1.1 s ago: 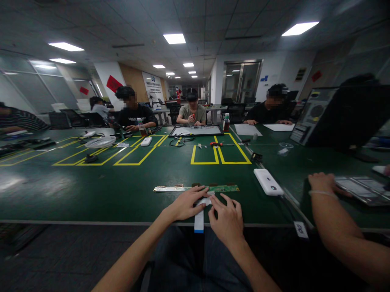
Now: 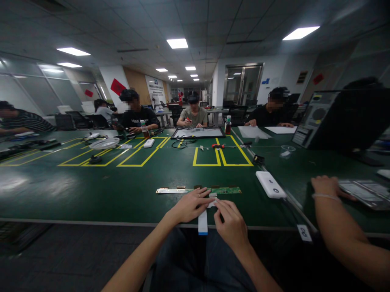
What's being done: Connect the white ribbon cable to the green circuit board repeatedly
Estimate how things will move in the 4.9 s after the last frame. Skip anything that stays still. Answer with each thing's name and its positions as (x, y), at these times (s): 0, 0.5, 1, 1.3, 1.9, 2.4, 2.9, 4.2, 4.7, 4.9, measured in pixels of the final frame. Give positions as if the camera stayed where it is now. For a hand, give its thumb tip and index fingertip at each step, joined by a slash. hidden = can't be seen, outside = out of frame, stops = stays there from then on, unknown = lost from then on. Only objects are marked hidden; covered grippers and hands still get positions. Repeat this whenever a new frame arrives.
long green circuit board: (199, 191) (179, 189) (93, 199) (80, 202) (79, 201) (79, 201) (79, 201) (77, 200) (100, 195) (125, 188)
white ribbon cable: (204, 211) (191, 204) (119, 192) (111, 192) (116, 189) (134, 189) (198, 204) (203, 207) stops
left hand: (208, 205)/(218, 199) (192, 197)/(198, 191) (117, 189)/(118, 184) (105, 189)/(105, 184) (112, 189)/(103, 186) (134, 194)/(137, 187) (194, 214)/(207, 200) (96, 196)/(84, 197) (111, 196)/(104, 191) (135, 192)/(128, 184)

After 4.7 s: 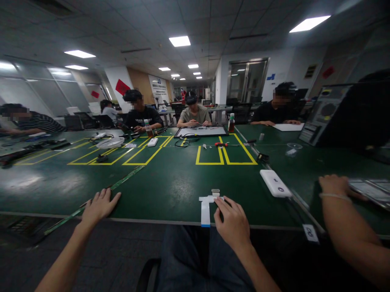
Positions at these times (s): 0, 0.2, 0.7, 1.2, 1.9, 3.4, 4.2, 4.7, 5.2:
long green circuit board: (107, 192) (130, 186) (192, 183) (207, 186) (205, 188) stops
left hand: (118, 193)/(110, 189) (140, 190)/(133, 182) (194, 198)/(192, 182) (210, 197)/(211, 184) (213, 200)/(216, 191) (210, 200)/(215, 192) (209, 199)/(215, 193) (210, 199)/(215, 192) (214, 205)/(222, 198)

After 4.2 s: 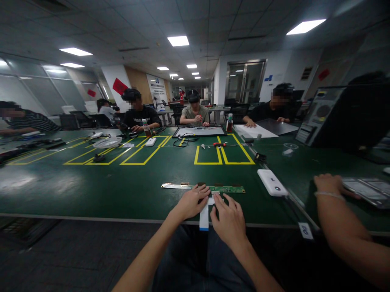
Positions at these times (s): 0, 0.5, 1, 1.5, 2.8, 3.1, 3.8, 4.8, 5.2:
long green circuit board: (203, 188) (203, 188) (203, 188) (196, 186) (73, 205) (70, 207) (134, 189) stops
white ribbon cable: (206, 207) (206, 206) (206, 211) (206, 207) (102, 198) (102, 198) (120, 195) (212, 203) (206, 198)
left hand: (208, 198)/(213, 192) (208, 198)/(214, 191) (212, 205)/(220, 197) (212, 201)/(218, 192) (100, 191)/(104, 189) (98, 190)/(86, 193) (119, 191)/(109, 187) (214, 194)/(204, 181) (202, 188)/(196, 179)
right hand: (215, 208)/(213, 195) (217, 207)/(213, 194) (219, 209)/(212, 204) (227, 182)/(223, 180) (229, 168)/(230, 172) stops

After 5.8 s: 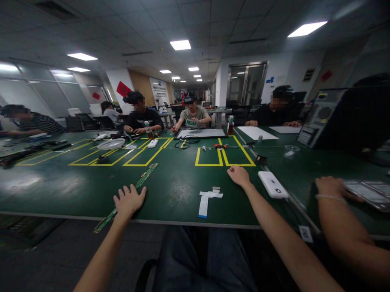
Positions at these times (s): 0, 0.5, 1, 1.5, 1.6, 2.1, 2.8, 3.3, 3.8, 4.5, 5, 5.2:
long green circuit board: (132, 191) (152, 185) (195, 181) (201, 183) stops
left hand: (143, 188)/(130, 186) (161, 187)/(155, 178) (196, 184)/(198, 177) (205, 189)/(207, 179) (205, 188)/(208, 181) (205, 191)/(206, 183) (205, 192)/(206, 183) (210, 201)/(214, 186) stops
right hand: (229, 170)/(229, 174) (228, 170)/(230, 174) (230, 169)/(230, 172) (229, 169)/(230, 173) (229, 170)/(230, 173) (225, 174)/(227, 176) (218, 190)/(214, 189) (215, 200)/(211, 192) (214, 206)/(210, 195) (213, 205)/(209, 193) stops

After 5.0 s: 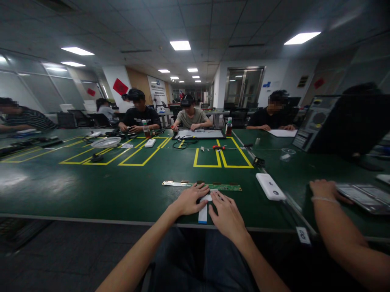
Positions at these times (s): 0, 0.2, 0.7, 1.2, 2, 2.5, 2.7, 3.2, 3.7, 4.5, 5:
long green circuit board: (202, 186) (202, 186) (201, 186) (202, 185) (81, 198) (89, 195) (87, 193) (87, 193) (87, 193) (87, 193) (102, 189)
white ribbon cable: (204, 204) (204, 204) (204, 204) (205, 205) (113, 192) (114, 191) (117, 191) (134, 188) (213, 198) (212, 202) (212, 202)
left hand: (207, 202)/(213, 190) (207, 202)/(213, 190) (208, 201)/(212, 187) (212, 207)/(220, 195) (115, 187)/(118, 181) (110, 188)/(107, 182) (111, 189)/(110, 183) (140, 193)/(142, 187) (208, 219)/(226, 207) unknown
right hand: (212, 206)/(209, 193) (211, 205)/(209, 192) (220, 203)/(213, 196) (221, 204)/(215, 203) (221, 204)/(215, 205) (221, 205)/(215, 205) (221, 204)/(215, 205) (221, 206)/(215, 206) (221, 206)/(213, 198) stops

